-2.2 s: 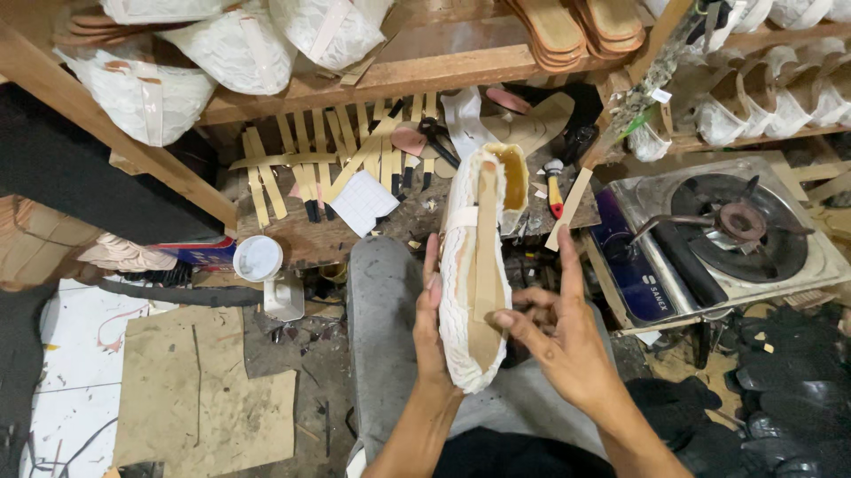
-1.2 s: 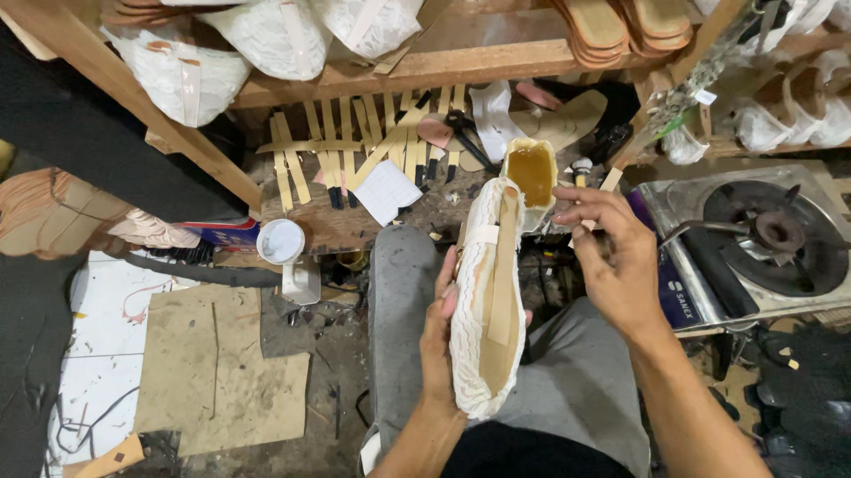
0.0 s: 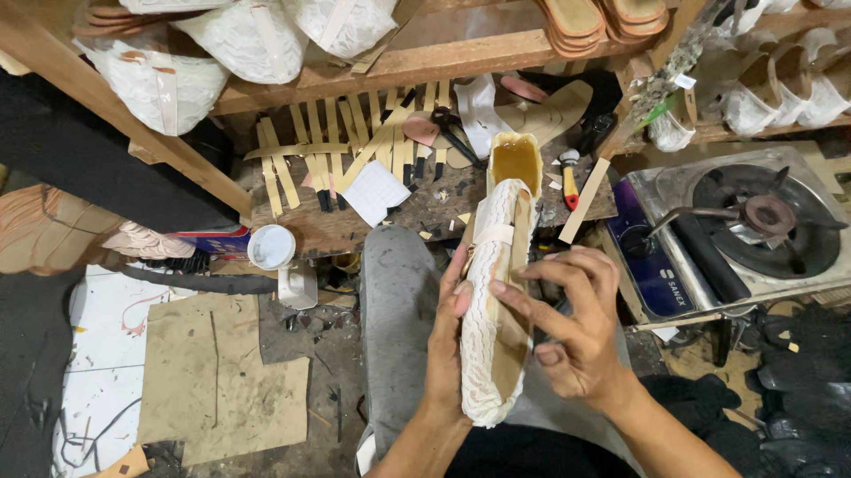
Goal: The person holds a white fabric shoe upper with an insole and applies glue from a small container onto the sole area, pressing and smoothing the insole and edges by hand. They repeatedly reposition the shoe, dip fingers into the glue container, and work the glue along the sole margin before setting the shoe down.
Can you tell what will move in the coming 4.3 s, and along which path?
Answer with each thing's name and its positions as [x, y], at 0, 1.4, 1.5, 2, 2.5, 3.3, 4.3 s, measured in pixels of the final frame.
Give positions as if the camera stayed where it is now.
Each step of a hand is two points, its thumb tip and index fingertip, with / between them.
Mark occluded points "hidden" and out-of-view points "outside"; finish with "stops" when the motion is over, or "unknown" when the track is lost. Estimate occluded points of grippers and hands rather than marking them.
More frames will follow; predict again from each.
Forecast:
white fabric shoe with tan insole: [497, 304] [495, 308] [496, 308] [494, 309] [495, 310] [477, 263] [490, 286]
left hand: [461, 290]/[470, 242] [459, 285]/[473, 252] [459, 285]/[472, 251] [461, 290]/[470, 247] [459, 293]/[470, 252] [510, 309]/[437, 231] [521, 323]/[466, 277]
right hand: [542, 360]/[498, 297] [526, 397]/[490, 350] [527, 386]/[492, 345] [525, 348]/[496, 313] [532, 335]/[501, 305] [558, 223]/[559, 200] [551, 246]/[525, 229]

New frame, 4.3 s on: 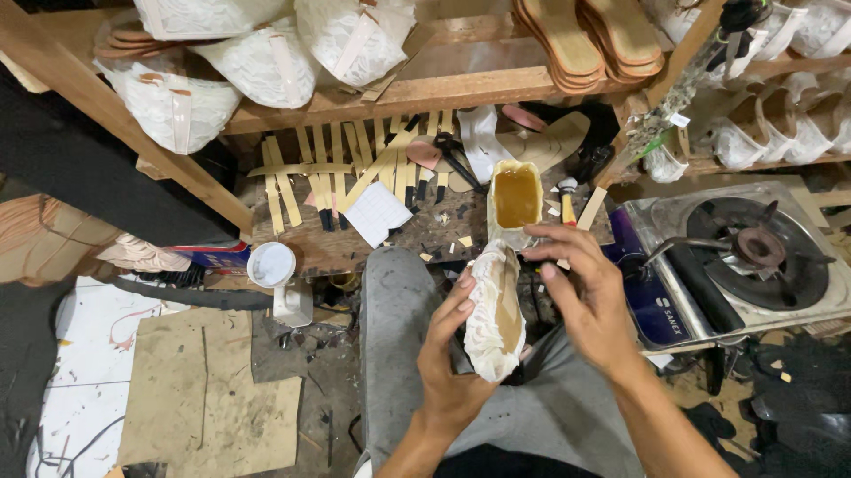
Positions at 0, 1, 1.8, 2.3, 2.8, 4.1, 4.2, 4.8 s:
left hand: [523, 351]/[472, 304] [528, 359]/[481, 313] [525, 359]/[482, 307] [527, 360]/[482, 304] [532, 367]/[484, 304] [509, 348]/[457, 279] [508, 345]/[456, 277] [531, 352]/[481, 274]
right hand: [555, 274]/[529, 257] [580, 370]/[510, 318] [556, 386]/[513, 334] [553, 381]/[510, 334] [535, 386]/[507, 341] [541, 226]/[516, 202] [544, 226]/[523, 212] [573, 360]/[496, 301]

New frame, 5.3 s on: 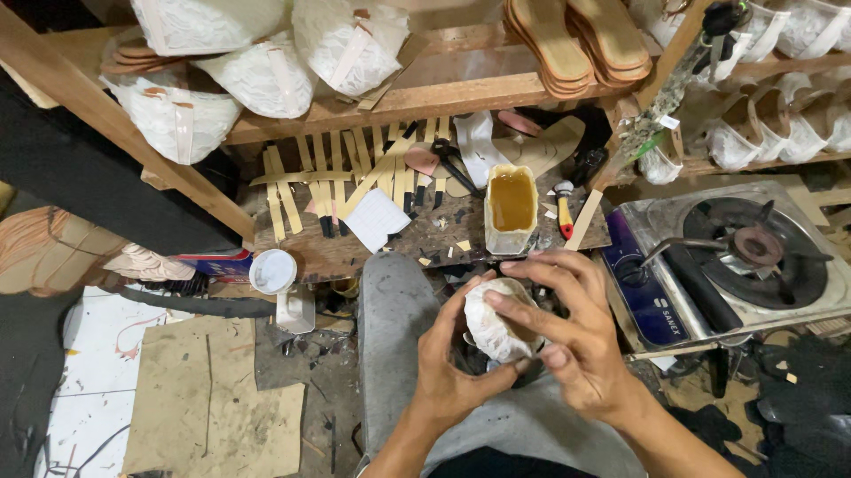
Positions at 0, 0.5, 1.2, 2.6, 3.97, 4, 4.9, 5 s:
white fabric shoe with tan insole: [503, 320] [502, 327] [508, 339] [504, 374] [500, 371] [498, 369] [487, 363] [492, 366]
left hand: [522, 363]/[476, 276] [522, 368]/[475, 275] [521, 373]/[482, 279] [505, 371]/[483, 282] [491, 371]/[473, 288] [477, 359]/[465, 286] [456, 328]/[460, 286] [465, 331]/[467, 285]
right hand: [553, 350]/[498, 298] [545, 357]/[495, 309] [539, 357]/[495, 309] [530, 351]/[510, 312] [557, 311]/[523, 296] [565, 296]/[531, 285] [560, 260]/[536, 244] [554, 304]/[524, 265]

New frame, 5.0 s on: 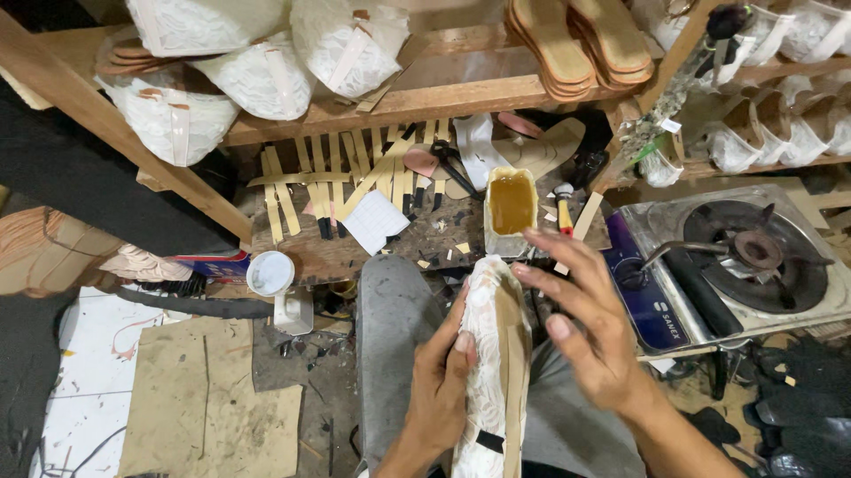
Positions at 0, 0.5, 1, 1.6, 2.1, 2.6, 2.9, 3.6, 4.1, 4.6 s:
white fabric shoe with tan insole: [493, 373] [504, 383] [507, 384] [505, 389] [504, 386] [503, 385] [501, 384] [505, 389] [496, 383] [473, 371]
left hand: [466, 338]/[468, 290] [475, 353]/[478, 295] [477, 356]/[482, 301] [468, 356]/[483, 304] [467, 349]/[479, 305] [463, 346]/[478, 305] [461, 348]/[478, 304] [471, 354]/[485, 308] [463, 345]/[477, 305] [424, 342]/[450, 310]
right hand: [556, 312]/[526, 272] [578, 389]/[517, 305] [562, 396]/[519, 314] [551, 407]/[518, 326] [552, 417]/[510, 345] [534, 418]/[507, 359] [539, 418]/[505, 369] [540, 358]/[514, 319] [525, 344]/[497, 316] [540, 232]/[523, 206]

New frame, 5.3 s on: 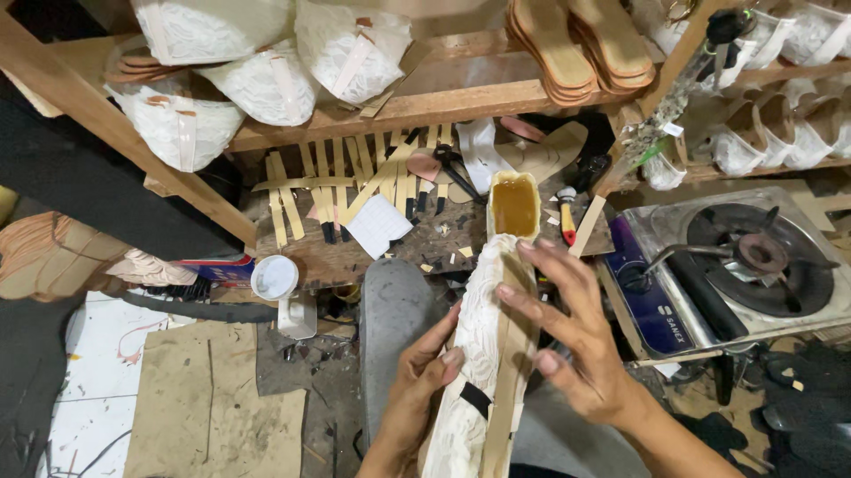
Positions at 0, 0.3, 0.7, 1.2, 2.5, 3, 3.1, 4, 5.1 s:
white fabric shoe with tan insole: [485, 365] [490, 372] [493, 378] [493, 377] [494, 382] [471, 363] [466, 362] [492, 351] [492, 355]
left hand: [450, 354]/[462, 308] [463, 361]/[469, 313] [463, 363]/[469, 315] [466, 364]/[470, 317] [468, 370]/[476, 322] [421, 355]/[454, 327] [419, 349]/[451, 329] [463, 349]/[465, 299] [465, 354]/[463, 304]
right hand: [544, 344]/[509, 288] [578, 400]/[513, 321] [565, 389]/[520, 322] [561, 403]/[519, 335] [558, 373]/[519, 331] [543, 226]/[526, 201] [540, 226]/[520, 196] [561, 407]/[507, 329] [548, 420]/[511, 364]

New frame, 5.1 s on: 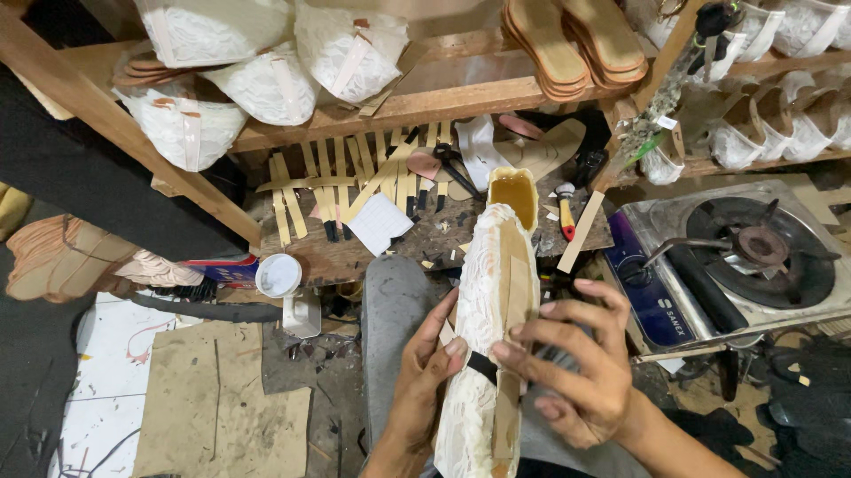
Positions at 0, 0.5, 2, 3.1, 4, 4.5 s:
white fabric shoe with tan insole: [489, 344] [489, 341] [469, 296] [481, 310] stops
left hand: [462, 342]/[461, 296] [460, 339]/[459, 293] [457, 333]/[435, 279] [485, 360]/[459, 323] [483, 366]/[466, 333] [481, 362]/[462, 330]
right hand: [541, 402]/[506, 350] [533, 414]/[504, 369] [537, 226]/[537, 197] [542, 370]/[491, 310] [546, 397]/[499, 345] [543, 413]/[495, 359]

